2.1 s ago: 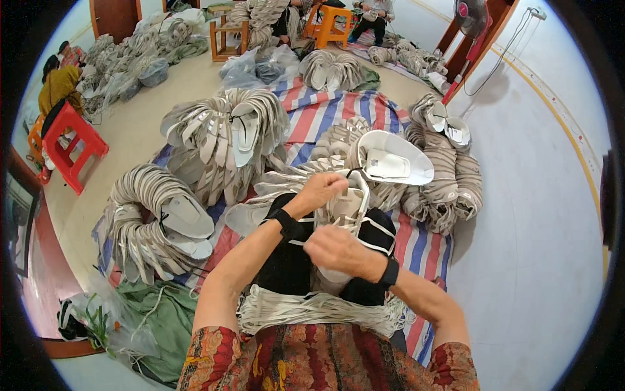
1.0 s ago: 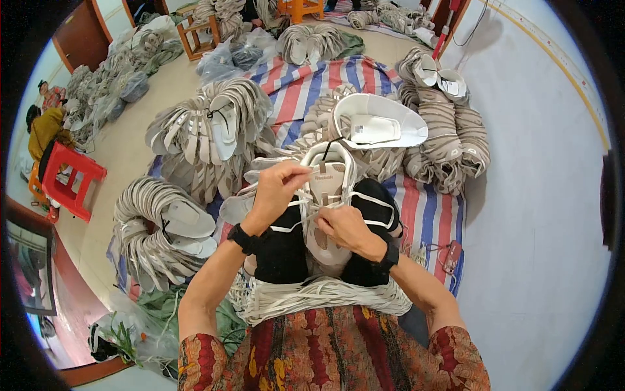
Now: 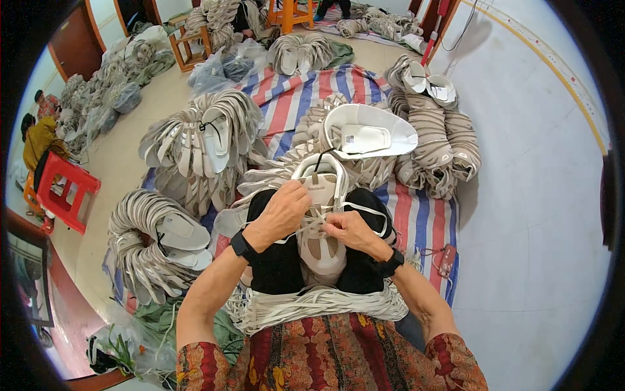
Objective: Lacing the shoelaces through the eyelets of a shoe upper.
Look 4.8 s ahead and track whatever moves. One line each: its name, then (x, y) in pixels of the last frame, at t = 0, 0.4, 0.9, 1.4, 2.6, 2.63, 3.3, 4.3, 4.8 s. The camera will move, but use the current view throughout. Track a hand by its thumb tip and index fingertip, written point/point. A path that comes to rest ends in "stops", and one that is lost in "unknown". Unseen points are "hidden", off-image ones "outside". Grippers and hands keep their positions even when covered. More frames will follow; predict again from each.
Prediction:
off-white flat shoelace: (317, 221) (320, 220) (321, 220) (332, 215) (314, 216) (314, 217) (318, 217) (320, 217) (311, 214)
left hand: (307, 208)/(305, 206) (312, 209)/(311, 206) (312, 206)/(311, 203) (307, 211)/(302, 209) (299, 204)/(299, 199) (294, 202)/(294, 199) (263, 204)/(262, 194) (283, 202)/(279, 191) (190, 190)/(186, 184)
right hand: (324, 225)/(328, 228) (328, 229)/(332, 223) (326, 208)/(330, 208) (386, 182)/(390, 172) (329, 205)/(331, 198) (329, 205)/(331, 197) (354, 239)/(347, 216) (361, 223)/(368, 231) (344, 213)/(342, 206)

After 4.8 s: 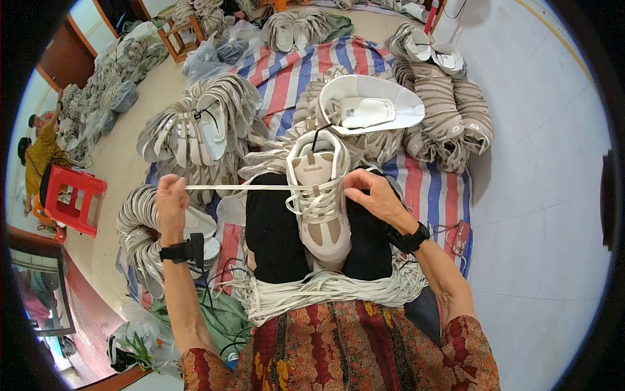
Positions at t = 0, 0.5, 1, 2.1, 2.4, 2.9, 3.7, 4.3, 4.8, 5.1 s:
off-white flat shoelace: (311, 197) (316, 202) (322, 198) (319, 200) (318, 201) (320, 198) (319, 195) (314, 197) (324, 197) (318, 199)
left hand: (185, 183)/(180, 178) (300, 222)/(299, 208) (304, 209)/(297, 201) (303, 187)/(304, 183) (301, 187)/(304, 183) (245, 212)/(247, 207) (141, 271)/(141, 265) (250, 164)/(251, 153) (330, 171)/(332, 173) (280, 170)/(285, 168)
right hand: (346, 195)/(344, 187) (332, 189)/(335, 184) (379, 175)/(382, 173) (329, 182)/(338, 176) (335, 187)/(341, 185) (421, 174)/(424, 176) (498, 213)/(495, 210) (345, 183)/(344, 187) (339, 181)/(343, 181) (337, 176)/(341, 171)

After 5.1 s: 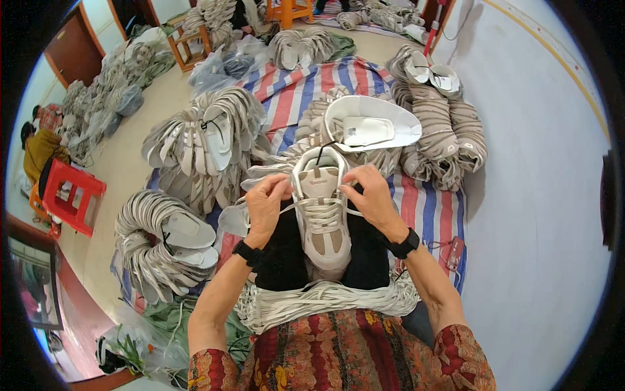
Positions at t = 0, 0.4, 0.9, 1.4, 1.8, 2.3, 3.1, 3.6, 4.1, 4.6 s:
left hand: (287, 183)/(291, 181) (301, 207)/(303, 210) (300, 201)/(299, 204) (296, 204)/(295, 203) (293, 216)/(289, 212) (303, 209)/(299, 208) (304, 207)/(300, 203) (296, 202)/(290, 196) (310, 193)/(313, 184) (333, 194)/(333, 189)
right hand: (341, 190)/(345, 185) (314, 203)/(313, 198) (313, 206)/(310, 201) (370, 169)/(371, 170) (367, 181)/(364, 167) (382, 165)/(384, 160) (339, 198)/(339, 188) (337, 196)/(338, 189) (349, 187)/(352, 182) (348, 197)/(337, 175)

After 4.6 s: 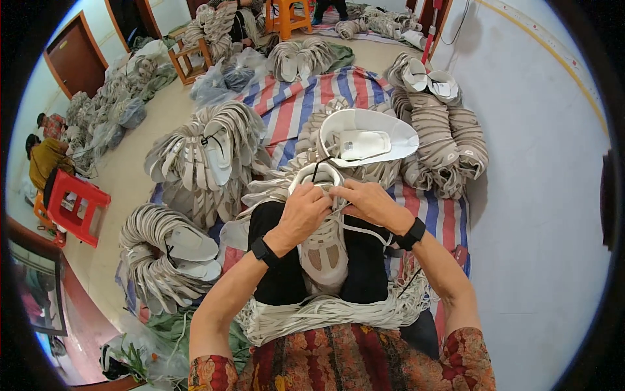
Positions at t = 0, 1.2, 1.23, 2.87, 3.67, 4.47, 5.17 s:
left hand: (328, 209)/(327, 204) (282, 212)/(276, 204) (291, 211)/(285, 204) (256, 215)/(254, 205) (181, 267)/(182, 266) (241, 193)/(239, 183) (329, 195)/(332, 197)
right hand: (343, 211)/(331, 190) (348, 206)/(342, 195) (352, 205)/(346, 195) (347, 214)/(348, 202) (469, 175)/(468, 176) (354, 208)/(349, 207) (339, 202)/(341, 203)

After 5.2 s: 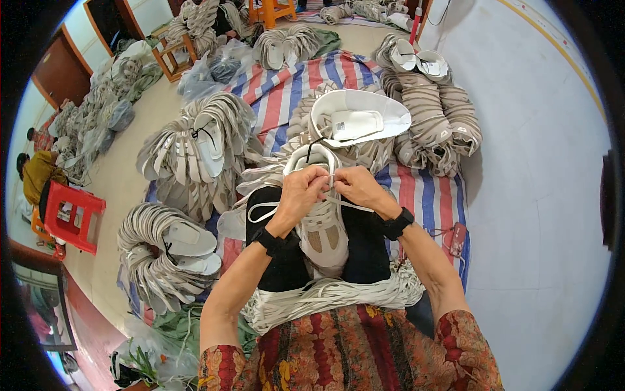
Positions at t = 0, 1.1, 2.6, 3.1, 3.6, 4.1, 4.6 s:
off-white flat shoelace: (318, 211) (312, 216) (324, 208) (309, 199) stops
left hand: (326, 176)/(328, 178) (291, 194)/(291, 195) (328, 185)/(328, 182) (180, 201)/(177, 202) (280, 190)/(278, 174) (246, 193)/(238, 185) (224, 232)/(226, 230)
right hand: (336, 183)/(338, 184) (306, 198)/(300, 188) (339, 185)/(335, 171) (332, 182)/(330, 175) (340, 185)/(346, 186) (363, 175)/(370, 182) (395, 174)/(398, 175)

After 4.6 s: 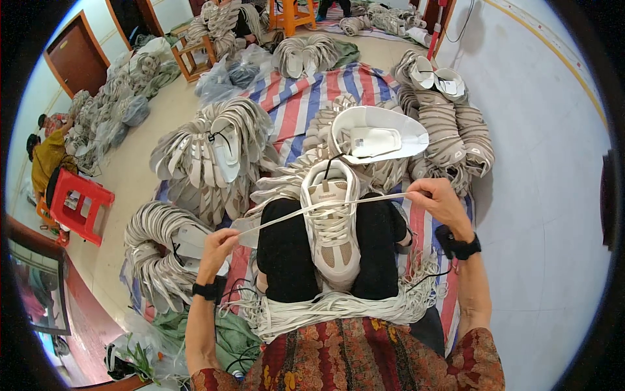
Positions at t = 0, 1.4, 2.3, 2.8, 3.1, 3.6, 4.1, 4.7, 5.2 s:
off-white flat shoelace: (330, 214) (337, 225) (326, 226) (324, 228) (326, 228) (323, 225) (334, 214) (340, 226) (325, 210)
left hand: (237, 239)/(239, 237) (337, 188)/(340, 188) (296, 201)/(298, 203) (306, 205)/(306, 208) (305, 203)/(301, 200) (309, 203)/(307, 202) (306, 204)/(304, 205) (344, 195)/(344, 194) (248, 182)/(246, 182)
right hand: (411, 195)/(414, 196) (354, 196)/(353, 199) (324, 202)/(322, 195) (324, 211)/(316, 196) (326, 212)/(315, 196) (324, 203)/(318, 196) (404, 151)/(409, 150) (355, 198)/(353, 193) (348, 200)/(349, 199)

